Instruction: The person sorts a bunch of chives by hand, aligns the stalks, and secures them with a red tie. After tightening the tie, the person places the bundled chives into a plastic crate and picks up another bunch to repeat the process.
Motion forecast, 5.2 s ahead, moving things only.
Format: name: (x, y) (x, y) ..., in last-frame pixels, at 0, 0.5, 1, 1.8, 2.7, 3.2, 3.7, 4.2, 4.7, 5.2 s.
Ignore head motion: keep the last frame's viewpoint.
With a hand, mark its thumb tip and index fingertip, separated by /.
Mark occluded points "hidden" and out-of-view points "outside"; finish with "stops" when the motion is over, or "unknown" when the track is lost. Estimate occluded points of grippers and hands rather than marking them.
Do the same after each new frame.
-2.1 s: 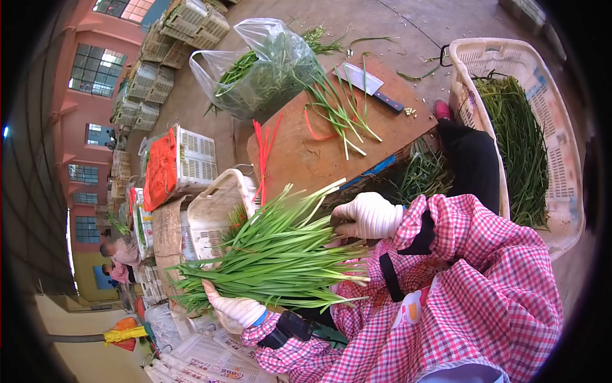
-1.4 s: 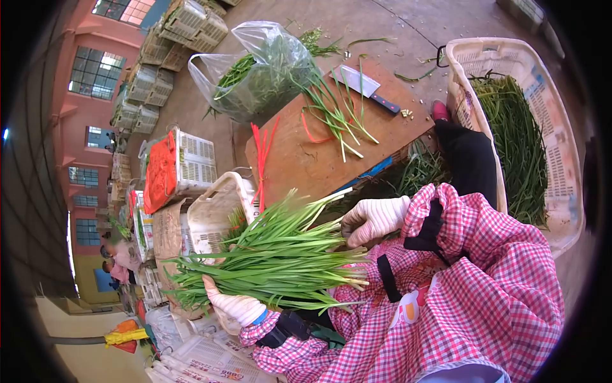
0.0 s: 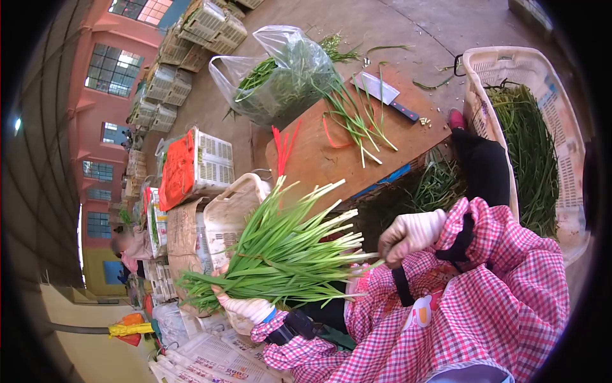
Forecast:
bunch of green chives: (274, 259) (280, 260) (286, 265) (275, 268) (258, 271) (263, 271) (278, 266) (260, 263) (270, 258) (266, 257)
left hand: (216, 280)/(217, 274) (212, 285)/(213, 274) (218, 280)/(228, 269) (223, 280)/(231, 271) (248, 265)/(253, 254) (246, 267)/(255, 253) (209, 279)/(217, 268) (194, 286)/(194, 279) (217, 267)/(223, 257) (209, 275)/(210, 268)
right hand: (389, 261)/(386, 264) (374, 227)/(366, 214) (359, 224)/(356, 223) (361, 241)/(356, 227) (373, 232)/(364, 220) (370, 230)/(362, 213) (400, 217)/(399, 205) (392, 219)/(391, 210) (315, 244)/(315, 224) (423, 207)/(418, 218)

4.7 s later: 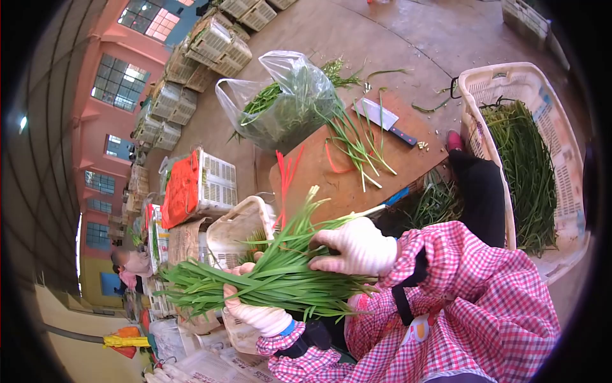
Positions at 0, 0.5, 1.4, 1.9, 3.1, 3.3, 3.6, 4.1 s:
bunch of green chives: (275, 276) (270, 276) (280, 272) (287, 270) (284, 292) (288, 291) (300, 289) (284, 289)
left hand: (225, 284)/(231, 274) (215, 291)/(217, 285) (208, 301)/(207, 293) (217, 293)/(215, 284) (216, 310)/(213, 303) (206, 320)/(209, 325) (213, 324)/(211, 315) (202, 319)/(197, 306)
right hand: (318, 264)/(318, 245) (418, 228)/(415, 238) (399, 221)/(392, 198) (379, 251)/(374, 240) (362, 211)/(348, 210) (349, 213)/(339, 215) (367, 203)/(359, 211) (434, 232)/(432, 226)

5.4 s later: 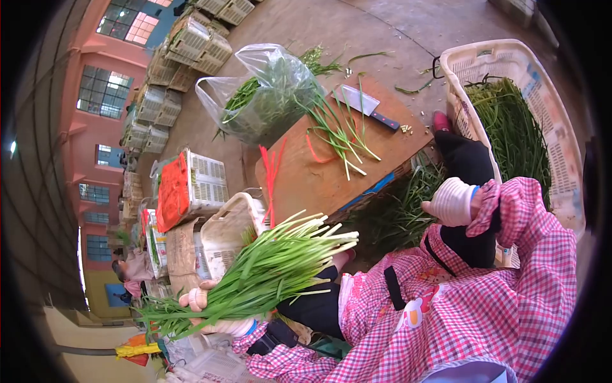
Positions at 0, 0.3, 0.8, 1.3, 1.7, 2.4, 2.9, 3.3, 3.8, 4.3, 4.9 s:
bunch of green chives: (256, 276) (265, 275) (270, 270) (257, 280) (274, 282) (273, 279) (252, 269) (236, 268) (242, 265) (263, 266) (254, 255)
left hand: (190, 312)/(183, 301) (192, 307)/(190, 306) (203, 310)/(192, 295) (192, 314)/(185, 305) (193, 309)/(190, 316) (197, 310)/(191, 302) (175, 289)/(167, 273) (156, 283)/(159, 275) (161, 286)/(170, 273) (184, 277)/(195, 263) (191, 287)/(199, 278)
right hand: (443, 222)/(435, 209) (378, 239)/(370, 231) (399, 239)/(397, 246) (406, 243)/(397, 233) (357, 256)/(351, 248) (351, 255)/(345, 246) (431, 237)/(428, 232) (359, 232)/(333, 183) (385, 224)/(375, 211) (328, 213)/(322, 210) (413, 165)/(411, 165)

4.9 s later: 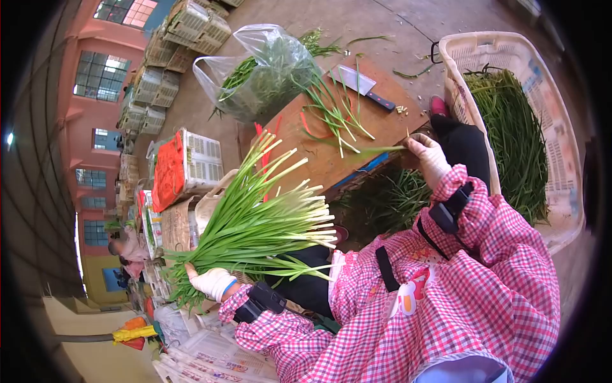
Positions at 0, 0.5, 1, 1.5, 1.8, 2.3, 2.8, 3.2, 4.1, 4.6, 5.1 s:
bunch of green chives: (246, 230) (242, 229) (252, 219) (256, 225) (241, 232) (245, 232) (254, 229) (260, 226) (268, 227) stops
left hand: (182, 261)/(191, 253) (182, 262)/(187, 253) (190, 257)/(197, 247) (191, 245)/(199, 232) (178, 257)/(184, 248) (180, 262)/(187, 251) (187, 255)/(195, 247) (197, 257)/(204, 251) (213, 255)/(220, 253) (221, 256)/(224, 254) (212, 256)/(218, 252)
right hand: (407, 143)/(404, 144) (347, 254)/(339, 250) (326, 216)/(319, 219) (358, 221)/(346, 229) (417, 209)/(416, 206) (359, 249)/(360, 229) (326, 226)/(322, 221) (349, 196)/(349, 204) (332, 225)/(330, 217) (327, 223)/(327, 217) (375, 243)/(371, 242)

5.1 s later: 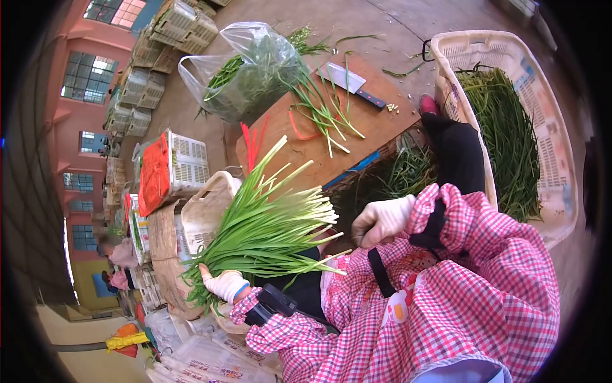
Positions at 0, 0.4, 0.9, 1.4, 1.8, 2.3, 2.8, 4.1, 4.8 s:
bunch of green chives: (258, 233) (257, 230) (255, 234) (258, 233) (260, 233) (259, 235) (260, 237) (232, 253) (231, 252)
left hand: (199, 263)/(205, 258) (189, 263)/(195, 255) (191, 267)/(198, 255) (190, 264)/(196, 251) (191, 264)/(201, 251) (195, 260)/(206, 248) (193, 257)/(203, 247) (160, 283)/(165, 274) (164, 286)/(170, 274)
right hand: (369, 246)/(365, 245) (348, 227)/(344, 212) (356, 267)/(339, 264) (354, 232)/(351, 222) (338, 233)/(337, 223) (328, 225)/(333, 217) (333, 217)/(326, 214) (362, 225)/(359, 216) (306, 234)/(299, 220)

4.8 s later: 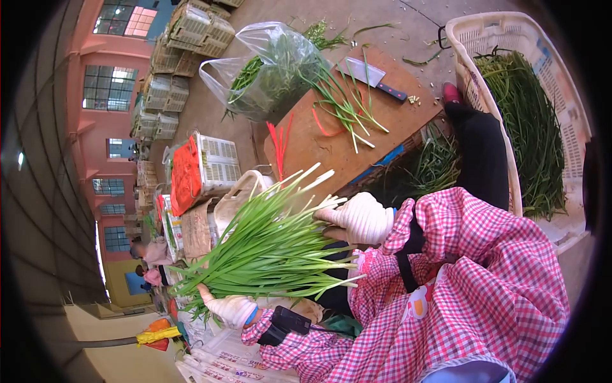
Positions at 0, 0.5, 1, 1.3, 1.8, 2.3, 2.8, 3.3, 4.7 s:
bunch of green chives: (260, 249) (265, 250) (269, 250) (274, 248) (276, 247) (271, 250) (265, 253) (273, 245) (265, 245)
right hand: (330, 231)/(323, 219) (395, 226)/(391, 220) (343, 208)/(335, 186) (339, 214)/(330, 198) (344, 197)/(340, 188) (411, 186)/(398, 179) (345, 216)/(335, 212) (352, 199)/(349, 196) (391, 194)/(376, 171)

